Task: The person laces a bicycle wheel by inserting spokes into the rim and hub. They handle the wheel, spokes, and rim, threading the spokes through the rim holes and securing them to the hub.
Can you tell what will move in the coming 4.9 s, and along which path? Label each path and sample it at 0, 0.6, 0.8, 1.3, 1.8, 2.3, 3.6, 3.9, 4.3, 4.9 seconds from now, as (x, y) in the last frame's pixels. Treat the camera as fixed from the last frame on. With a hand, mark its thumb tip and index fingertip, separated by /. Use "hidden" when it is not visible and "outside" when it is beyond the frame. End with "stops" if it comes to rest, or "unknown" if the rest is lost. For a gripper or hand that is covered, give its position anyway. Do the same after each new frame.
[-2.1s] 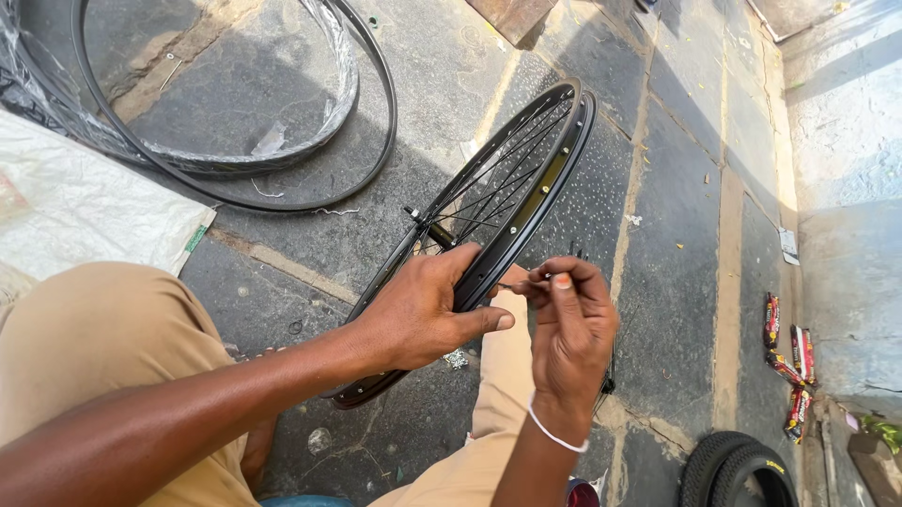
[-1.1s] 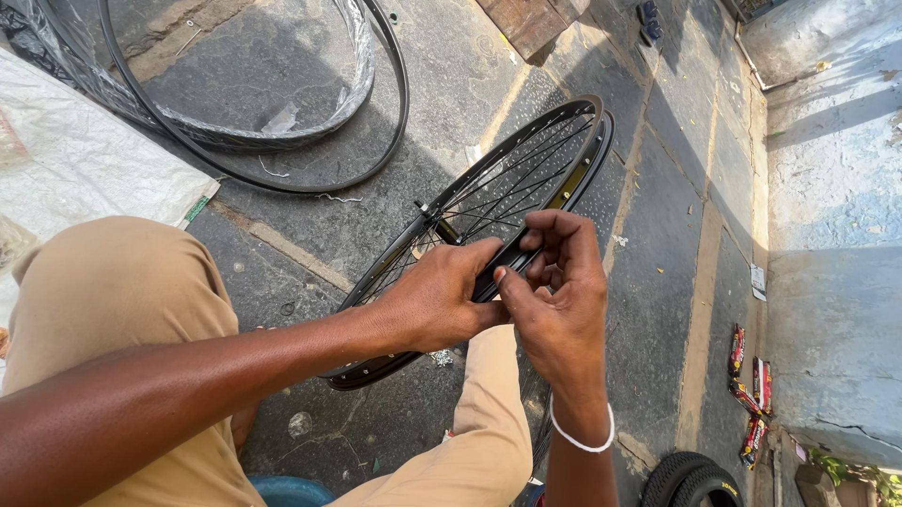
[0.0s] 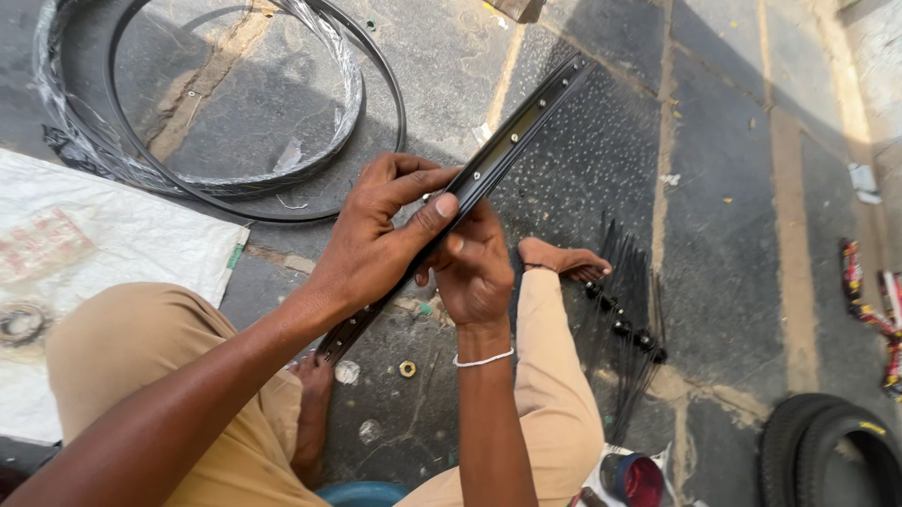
black laced bicycle wheel: (444, 211) (484, 236) (488, 235) (437, 241) (434, 233) (471, 205) stops
round metal spoke key: (407, 369) (407, 369) (407, 369) (407, 369) (407, 366) (435, 204) (406, 179) (390, 184) (399, 182) (406, 178)
left hand: (450, 205)/(457, 171) (416, 193)/(420, 170) (419, 191)/(422, 169) (374, 194)/(377, 198) (379, 174)/(381, 182) (399, 153)/(403, 129) (375, 143)/(375, 128) (369, 144)/(362, 146) (372, 142)/(361, 153) (380, 133)/(369, 152)
right hand: (455, 229)/(446, 190) (425, 228)/(407, 202) (420, 200)/(394, 189) (418, 355)/(426, 338) (400, 374)/(403, 363) (380, 215)/(402, 207) (361, 193)/(373, 147) (361, 190)/(376, 153) (356, 192)/(374, 148) (379, 189)/(377, 177)

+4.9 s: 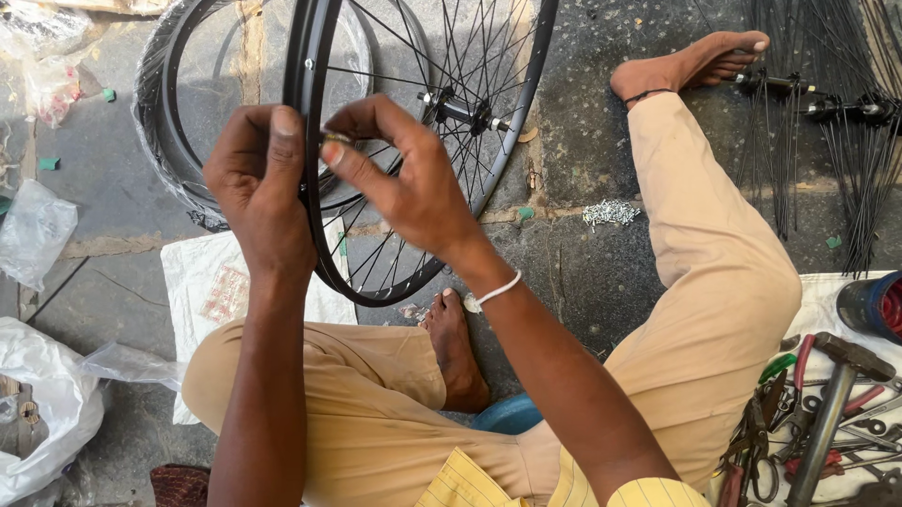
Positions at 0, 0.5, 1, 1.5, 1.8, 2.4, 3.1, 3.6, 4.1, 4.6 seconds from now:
black laced bicycle wheel: (440, 110) (420, 120) (393, 127) (358, 91) (352, 123) (349, 131) (295, 117) (364, 119) (418, 129) (427, 124)
round metal spoke key: (335, 139) (544, 269) stops
thin metal pin tool: (560, 275) (560, 224) (560, 172) (560, 117) hidden hidden (563, 50) (554, 192) (548, 268) (548, 268)
left hand: (282, 108)/(303, 128) (388, 163)/(355, 121) (435, 149)/(380, 116) (440, 153)/(413, 124) (445, 163)/(413, 152) (447, 166)/(412, 161) (327, 127)/(324, 83) (260, 125)/(271, 88) (272, 134)/(290, 101) (270, 131)/(286, 99)
right hand: (330, 163)/(336, 146) (539, 270)/(546, 262) (592, 228)/(599, 233) (571, 99)/(564, 90) (371, 150)/(337, 71) (399, 145)/(380, 82) (486, 62)/(492, 54) (313, 136)/(301, 130) (315, 157)/(307, 136) (322, 137)/(303, 148)

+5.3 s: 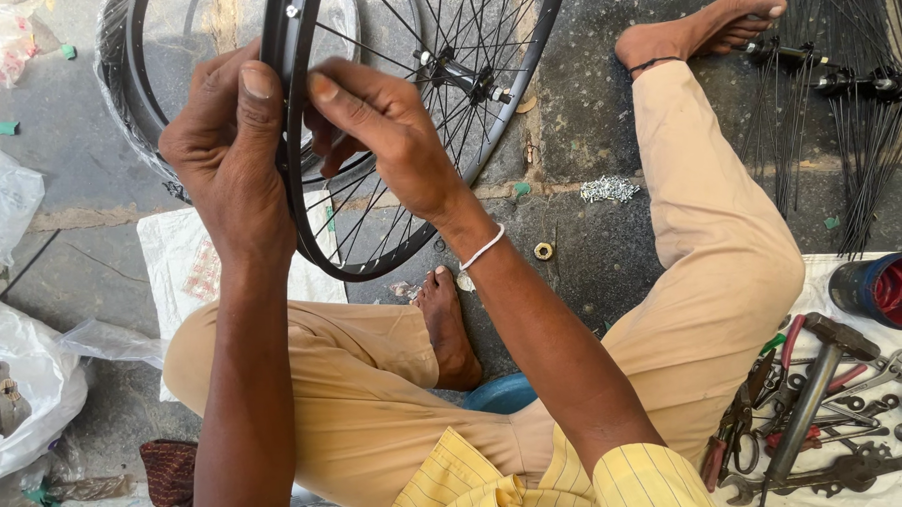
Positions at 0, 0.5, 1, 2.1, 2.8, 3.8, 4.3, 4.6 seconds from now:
black laced bicycle wheel: (430, 85) (394, 166) (377, 172) (424, 79) (436, 81) (414, 82) (423, 81) (432, 77)
round metal spoke key: (543, 251) (543, 251) (540, 261) (312, 103) (321, 122) (306, 118) (309, 109) (314, 102)
left hand: (261, 86)/(274, 53) (279, 142)/(311, 151) (273, 134)/(314, 145) (263, 89)/(254, 51) (269, 88)/(269, 62) (244, 82)/(269, 98) (250, 83)/(278, 123) (259, 79)/(285, 91)
right hand: (305, 95)/(285, 105) (551, 233)/(539, 220) (536, 266)/(539, 254) (338, 121)/(316, 101) (310, 136)/(304, 91) (305, 137)/(285, 83) (312, 154)/(293, 87) (309, 132)/(314, 99)

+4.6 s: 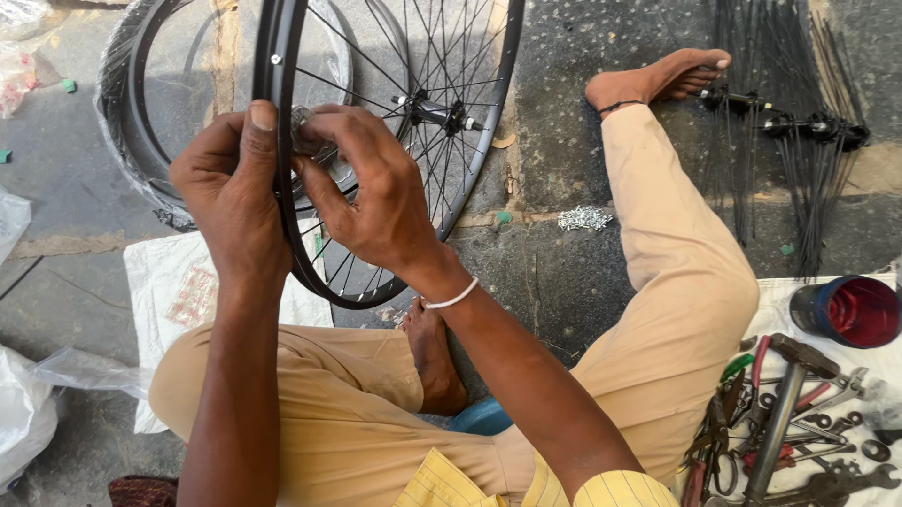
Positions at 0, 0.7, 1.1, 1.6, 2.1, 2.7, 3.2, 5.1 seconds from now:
black laced bicycle wheel: (416, 113) (381, 112) (287, 136) (167, 203) (207, 244) outside outside outside
round metal spoke key: (309, 132) (508, 272) (510, 273) (501, 279) stops
bare black bicycle rim: (265, 85) (265, 85) (265, 85) (265, 85) (265, 85) (265, 85) (265, 85) (191, 21)
left hand: (259, 112)/(281, 123) (270, 109)/(295, 89) (268, 105)/(294, 79) (244, 112)/(283, 72) (102, 65)/(169, 52) (332, 198)/(317, 162) (539, 263)/(560, 273) outside/(136, 28)
right hand: (303, 159)/(309, 130) (508, 281)/(518, 263) (506, 286)/(514, 268) (438, 238)/(442, 208) (399, 76)/outside outside outside unknown

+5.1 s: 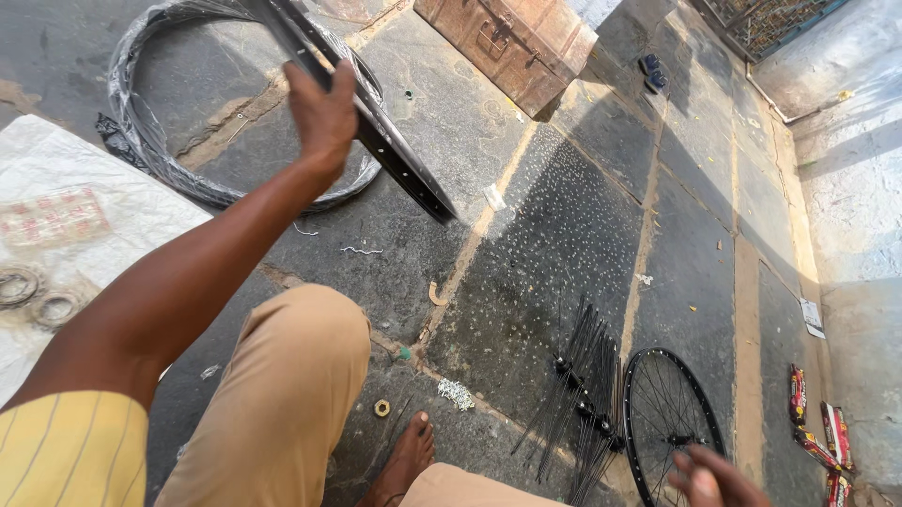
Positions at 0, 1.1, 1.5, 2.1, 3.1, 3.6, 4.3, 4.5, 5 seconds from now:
bare black bicycle rim: (345, 99) (447, 177) (452, 179) (455, 188) (355, 240) (365, 244) stops
left hand: (344, 74)/(319, 77) (498, 183)/(480, 141) (508, 181)/(490, 149) (516, 177)/(497, 171) (258, 280)/(242, 304) (299, 86)/(273, 77) (148, 413)/(147, 407) (89, 407)/(90, 398) (193, 406)/(195, 399)

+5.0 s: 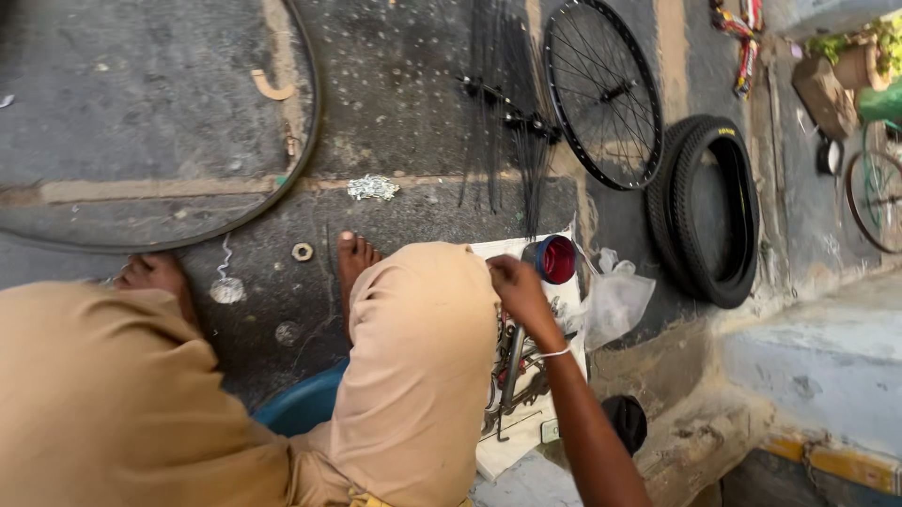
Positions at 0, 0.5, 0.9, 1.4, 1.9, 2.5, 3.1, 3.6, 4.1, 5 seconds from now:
black hub with loose spokes: (488, 93) (488, 93) (479, 90) (474, 61) outside (216, 47) (284, 109) (293, 159) (302, 132) (220, 68)
left hand: (88, 372)/(83, 365) (158, 279)/(149, 279) (161, 249)/(149, 252) (171, 239)/(152, 242) (383, 110)/outside outside outside outside outside unknown
right hand: (486, 266)/(488, 263) (467, 179)/(499, 176) (454, 182)/(473, 171) (464, 140)/(467, 148) (498, 148)/(465, 114) outside outside/(324, 13) outside/(361, 46) (328, 16)/outside (352, 74)/(327, 12)

